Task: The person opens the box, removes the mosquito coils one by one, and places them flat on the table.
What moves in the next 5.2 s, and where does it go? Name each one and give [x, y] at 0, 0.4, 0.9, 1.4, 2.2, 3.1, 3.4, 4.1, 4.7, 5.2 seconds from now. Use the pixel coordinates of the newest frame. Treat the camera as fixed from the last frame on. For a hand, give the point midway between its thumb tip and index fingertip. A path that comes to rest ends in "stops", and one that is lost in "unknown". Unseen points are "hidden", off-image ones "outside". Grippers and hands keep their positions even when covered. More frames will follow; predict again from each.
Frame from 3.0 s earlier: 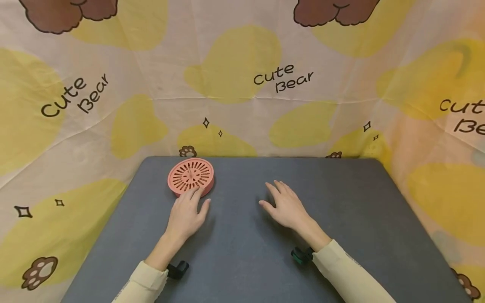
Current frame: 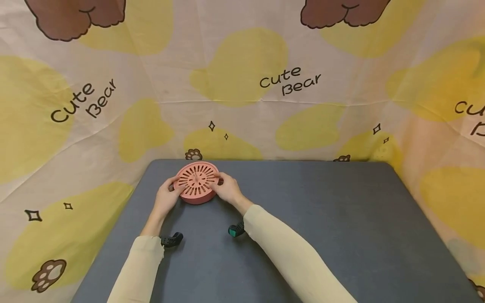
pink slotted round lid: [197, 180] [201, 181] [209, 184] [221, 186] [240, 188] [264, 192] [270, 194] [277, 199] stops
round pink box base: [198, 186] [201, 187] [210, 190] [222, 192] [240, 194] [264, 197] [270, 200] [277, 204] stops
left hand: [178, 181] [181, 182] [190, 184] [201, 187] [220, 188] [243, 191] [250, 193] [256, 196] stops
right hand: [209, 178] [212, 181] [220, 182] [232, 184] [252, 187] [277, 190] [284, 193] [292, 199] [295, 191] [277, 191]

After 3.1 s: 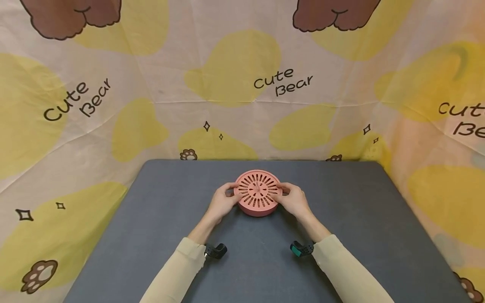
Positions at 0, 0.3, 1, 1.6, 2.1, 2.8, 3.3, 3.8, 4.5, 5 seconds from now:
pink slotted round lid: [258, 190] [263, 192] [270, 197] [271, 197] [270, 198] [269, 198] [272, 195] [285, 193] [310, 184] [321, 176]
round pink box base: [258, 196] [264, 198] [270, 202] stops
left hand: [238, 190] [244, 191] [251, 195] stops
right hand: [271, 189] [277, 191] [286, 198] [288, 189] [270, 190] [265, 191] [268, 189] [282, 186] [307, 176] [319, 169]

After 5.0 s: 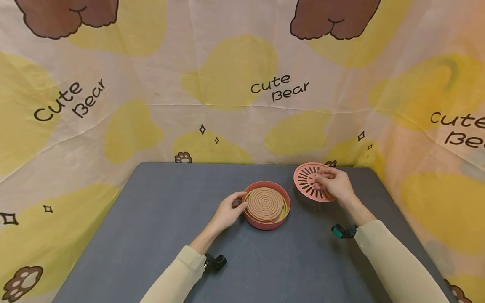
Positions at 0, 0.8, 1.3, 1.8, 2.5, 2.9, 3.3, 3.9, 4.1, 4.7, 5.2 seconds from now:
right hand: [315, 174] [309, 177] [305, 176] [310, 173] [290, 176] [277, 182] [266, 187] [258, 190] [258, 191] stops

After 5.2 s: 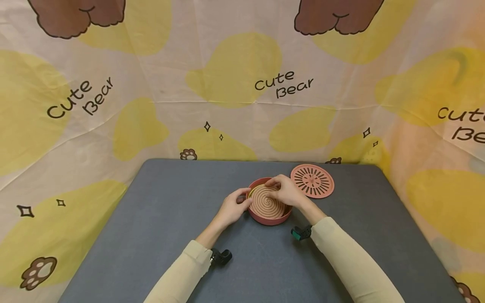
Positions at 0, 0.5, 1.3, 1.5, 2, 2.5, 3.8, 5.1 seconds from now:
tan spiral mosquito coil: [268, 201] [269, 201] [271, 200] [274, 197] [286, 194] [305, 195] [354, 197] [352, 198]
right hand: [262, 191] [264, 191] [269, 188] [272, 185] [285, 181] [306, 181] [358, 187] [359, 188]

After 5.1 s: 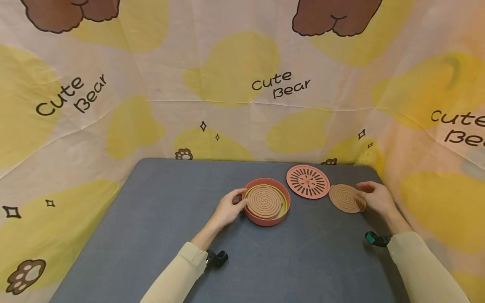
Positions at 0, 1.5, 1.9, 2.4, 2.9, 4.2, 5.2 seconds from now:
right hand: [354, 189] [296, 179] [280, 181] [265, 183] [256, 188] [258, 190] [264, 190]

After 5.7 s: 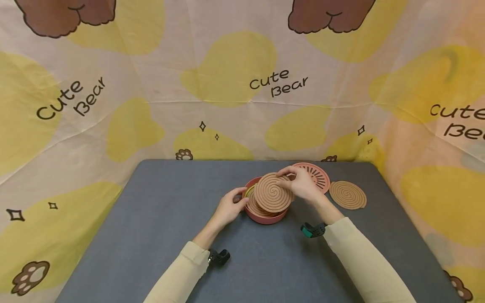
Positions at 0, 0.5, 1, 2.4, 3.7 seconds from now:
tan spiral mosquito coil: [274, 193] [288, 195] [312, 201] [323, 212] [323, 212]
right hand: [273, 179] [289, 181] [313, 187] [324, 201] [303, 194]

